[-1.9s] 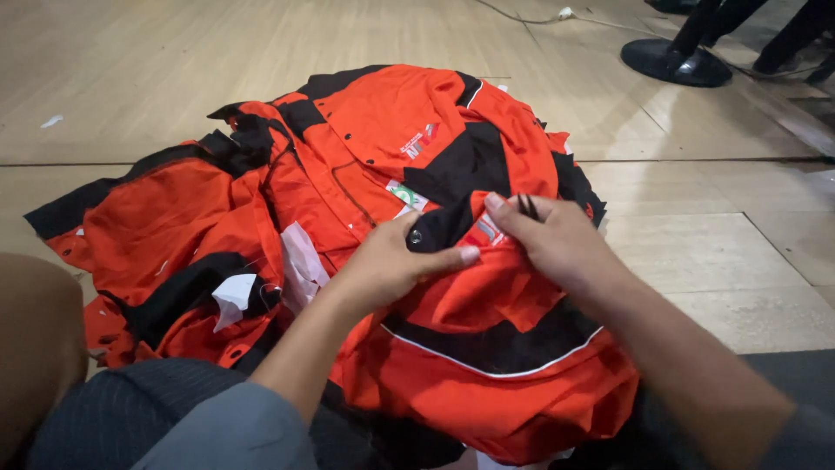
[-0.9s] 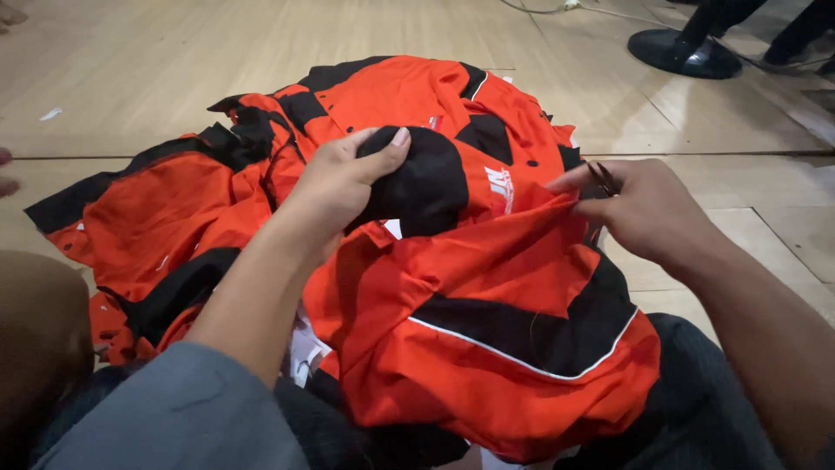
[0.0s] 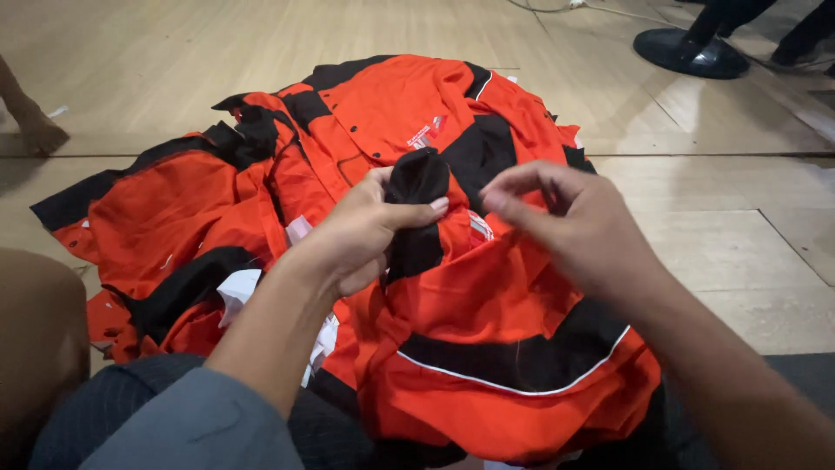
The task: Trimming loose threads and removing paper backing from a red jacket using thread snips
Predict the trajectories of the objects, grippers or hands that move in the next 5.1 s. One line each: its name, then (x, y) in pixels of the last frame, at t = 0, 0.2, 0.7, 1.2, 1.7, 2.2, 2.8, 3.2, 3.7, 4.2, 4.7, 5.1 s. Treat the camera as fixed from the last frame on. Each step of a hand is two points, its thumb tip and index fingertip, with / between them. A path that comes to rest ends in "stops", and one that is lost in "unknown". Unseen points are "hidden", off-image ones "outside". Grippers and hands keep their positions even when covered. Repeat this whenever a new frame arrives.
black thread snips: (555, 202) (535, 217) (575, 184) (531, 210) (538, 171) (556, 156) (573, 152) (598, 157) (556, 193) (579, 163) (578, 173) (570, 155)
left hand: (435, 210)/(435, 187) (449, 209)/(451, 189) (431, 199)/(433, 193) (440, 212)/(441, 190) (459, 223)/(450, 191) (463, 211)/(466, 202) (470, 218)/(460, 221) (474, 221)/(446, 201) (475, 257)/(467, 206) (468, 225)/(454, 237) (462, 225)/(465, 216) (469, 222)/(472, 213)
right hand: (496, 205)/(491, 206) (469, 239)/(468, 209) (557, 164)/(549, 190) (475, 225)/(476, 225) (484, 181)/(493, 177) (494, 175)/(480, 161) (507, 172)/(510, 148) (547, 126)/(534, 124) (502, 203)/(488, 209) (522, 162)/(523, 178) (524, 192)/(504, 192) (517, 207)/(506, 212)

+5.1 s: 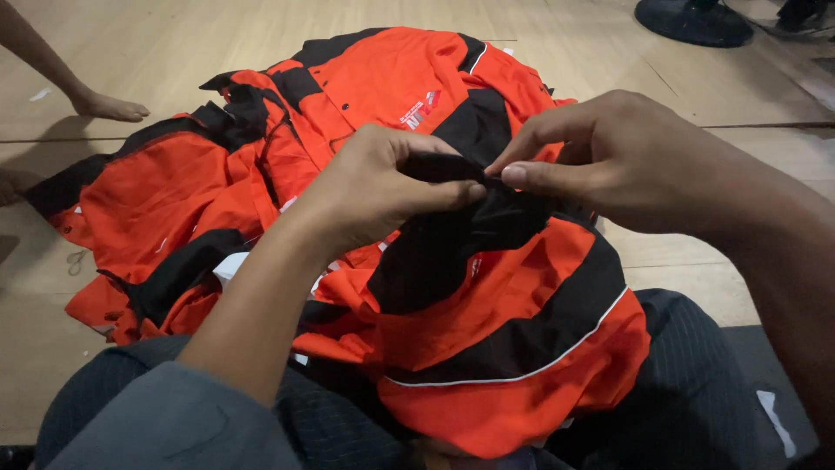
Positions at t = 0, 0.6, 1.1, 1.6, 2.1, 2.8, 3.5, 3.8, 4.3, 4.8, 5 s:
red and black jacket: (496, 303) (495, 304) (499, 255) (476, 239) (474, 242) (484, 237) (471, 238) (457, 240) (458, 240) (479, 260) (485, 279)
black thread snips: (578, 124) (566, 95) (556, 72) (528, 135) (571, 100) (617, 72) (600, 132) (644, 116) (545, 143) (574, 123) (570, 115)
left hand: (470, 198)/(474, 188) (480, 204)/(479, 192) (445, 93)/(414, 80) (372, 24)/(413, 43) (359, 39)/(401, 65) (361, 103)/(379, 87) (332, 49)/(357, 49) (311, 51)/(341, 59) (279, 53)/(329, 71) (467, 75)/(410, 69) (523, 171)/(477, 113)
right hand: (521, 181)/(508, 187) (523, 177)/(509, 180) (502, 38)/(519, 73) (473, 76)/(493, 135) (510, 60)/(507, 71) (584, 9)/(580, 44) (541, 145)/(544, 158) (631, 19)/(589, 101) (492, 105)/(500, 139) (554, 64)/(527, 106) (549, 79)/(523, 106)

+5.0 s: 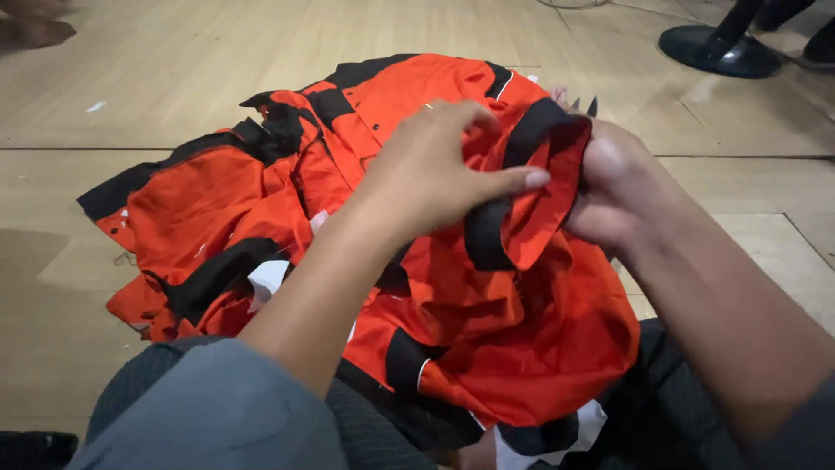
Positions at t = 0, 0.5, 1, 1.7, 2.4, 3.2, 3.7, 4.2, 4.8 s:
red and black jacket: (496, 287) (483, 277) (483, 284) (483, 298) (490, 295) (490, 299) (491, 313) stops
black thread snips: (582, 131) (610, 122) (645, 117) (657, 136) (596, 149) (584, 126) (586, 141) (587, 155) hidden
left hand: (535, 183)/(492, 127) (470, 134)/(478, 123) (471, 159)/(455, 106) (467, 174)/(490, 142) (458, 153)/(473, 130) (434, 170)/(472, 144) (502, 202)/(502, 188) (498, 198)/(499, 197) (476, 198)/(476, 182)
right hand: (562, 96)/(536, 121) (553, 107)/(550, 119) (597, 72)/(591, 73) (627, 62)/(608, 93) (544, 115)/(521, 119) (527, 126)/(516, 146) (522, 164)/(530, 163) (545, 136)/(539, 176) (541, 196)/(524, 192)

